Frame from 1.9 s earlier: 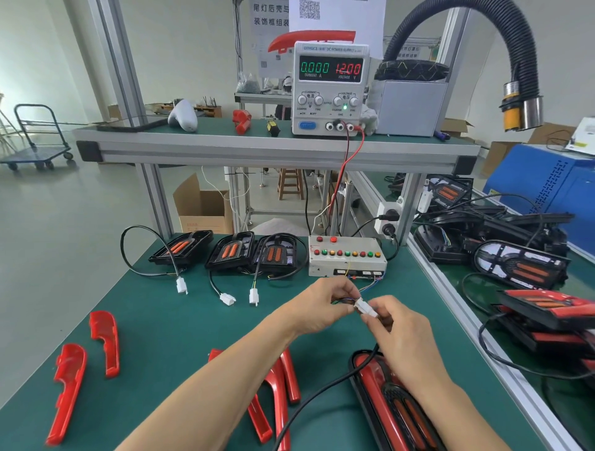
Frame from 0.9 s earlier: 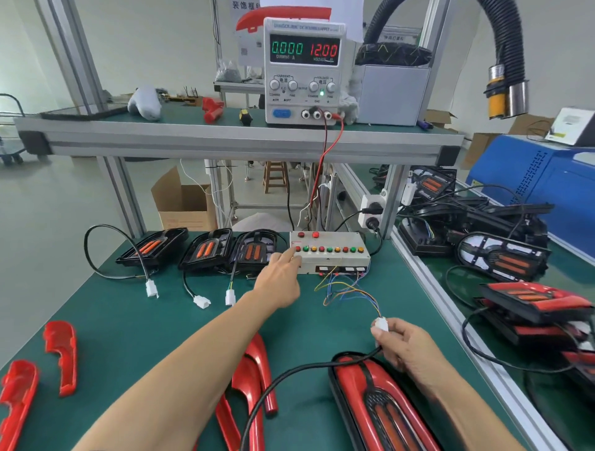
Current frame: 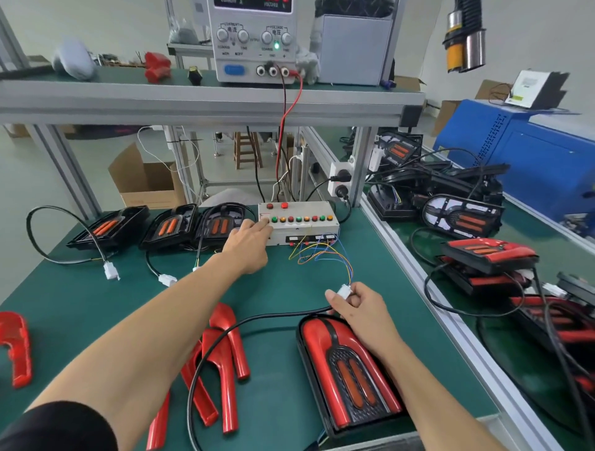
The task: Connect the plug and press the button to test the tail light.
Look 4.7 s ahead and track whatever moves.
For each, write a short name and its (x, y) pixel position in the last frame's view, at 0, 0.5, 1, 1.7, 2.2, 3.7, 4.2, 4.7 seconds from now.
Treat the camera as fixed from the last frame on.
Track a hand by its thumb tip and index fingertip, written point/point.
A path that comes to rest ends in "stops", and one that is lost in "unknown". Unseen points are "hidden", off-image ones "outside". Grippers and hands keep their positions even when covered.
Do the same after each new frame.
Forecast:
black cable with white plug: (260, 316) (262, 317) (263, 317) (263, 317) (264, 317) (265, 317) (278, 315) (282, 315)
left hand: (256, 248)/(268, 226) (257, 247)/(267, 227) (260, 249)/(268, 227) (266, 247)/(279, 217) (265, 241)/(280, 215) (276, 240)/(285, 217) (303, 245)/(319, 217) (307, 247)/(321, 221)

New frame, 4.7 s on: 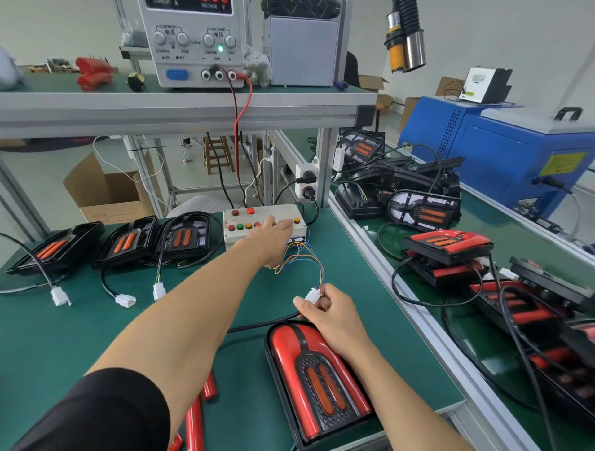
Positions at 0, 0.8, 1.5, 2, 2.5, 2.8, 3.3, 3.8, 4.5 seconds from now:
black cable with white plug: (249, 326) (248, 327) (242, 329) (233, 333) (232, 343) (226, 346) (227, 351) (212, 345) (249, 337)
white test connector with colored wires: (314, 294) (314, 294) (314, 294) (311, 278) (293, 260) (291, 263) (287, 261) (280, 283) (297, 302)
left hand: (275, 252)/(288, 224) (272, 247)/(288, 232) (274, 226)/(284, 220) (312, 270)/(318, 254) (284, 250)/(280, 260) (283, 252)/(279, 263) (276, 251)/(273, 263) (243, 273)/(256, 254) (235, 332)/(253, 327)
right hand: (296, 300)/(315, 312) (296, 300)/(312, 309) (296, 300)/(314, 310) (302, 284)/(298, 280) (292, 267)/(292, 271) (290, 263)/(290, 273) (285, 261)/(293, 274) (274, 291)/(280, 290) (332, 336)/(340, 349)

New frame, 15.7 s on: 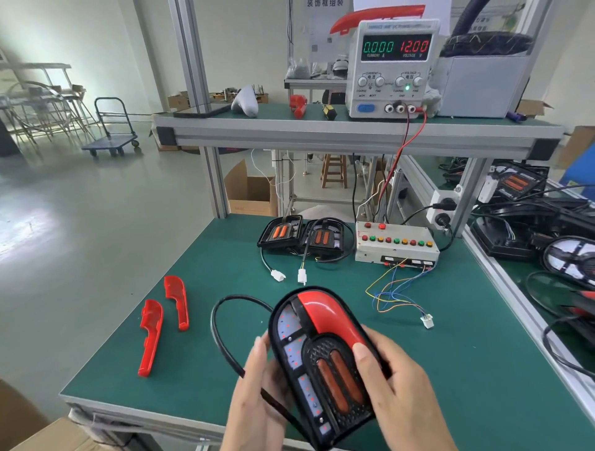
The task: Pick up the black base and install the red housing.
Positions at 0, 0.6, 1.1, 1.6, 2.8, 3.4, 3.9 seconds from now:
black tail light base: (325, 364) (343, 357) (341, 364) (327, 346) (326, 347) (328, 353) (331, 358)
curved red housing: (337, 319) (348, 318) (339, 327) (316, 318) (314, 320) (317, 326) (320, 328)
left hand: (263, 343)/(289, 325) (313, 296)/(318, 286) (327, 322)/(327, 319) (300, 316)/(301, 309) (302, 331)/(301, 315) (288, 328)/(307, 316) (286, 322)/(302, 316)
right hand: (355, 352)/(346, 331) (371, 335)/(359, 313) (358, 340)/(356, 318) (372, 315)/(365, 299) (372, 312)/(363, 288) (372, 317)/(364, 292) (375, 323)/(363, 301)

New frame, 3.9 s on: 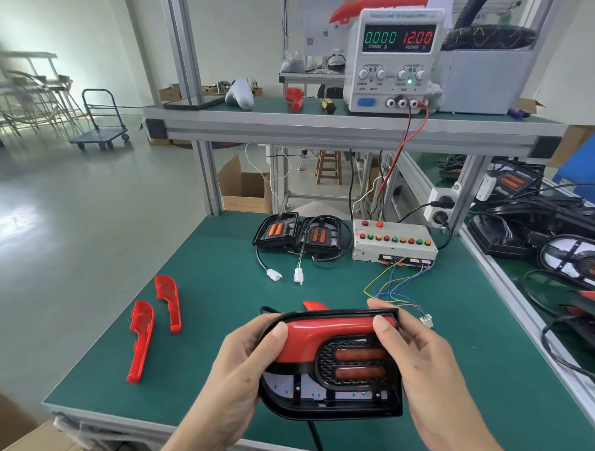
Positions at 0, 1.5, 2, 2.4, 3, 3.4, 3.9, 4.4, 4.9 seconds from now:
black tail light base: (332, 364) (332, 382) (338, 383) (339, 385) (341, 383) (338, 377) (344, 380) (344, 378) (368, 348)
curved red housing: (321, 333) (324, 347) (327, 345) (330, 349) (330, 345) (331, 331) (335, 331) (338, 328) (393, 346)
left hand: (285, 327)/(301, 320) (312, 357)/(315, 335) (318, 350)/(323, 325) (318, 353)/(323, 330) (321, 346)/(325, 327) (302, 323)/(320, 322) (311, 323)/(326, 322) (317, 320)/(328, 322) (256, 309)/(272, 293)
right hand: (378, 328)/(365, 304) (316, 362)/(325, 316) (311, 370)/(332, 342) (313, 379)/(335, 348) (316, 369)/(345, 343) (319, 336)/(331, 340) (319, 332)/(341, 347) (322, 326)/(346, 344) (383, 312)/(348, 328)

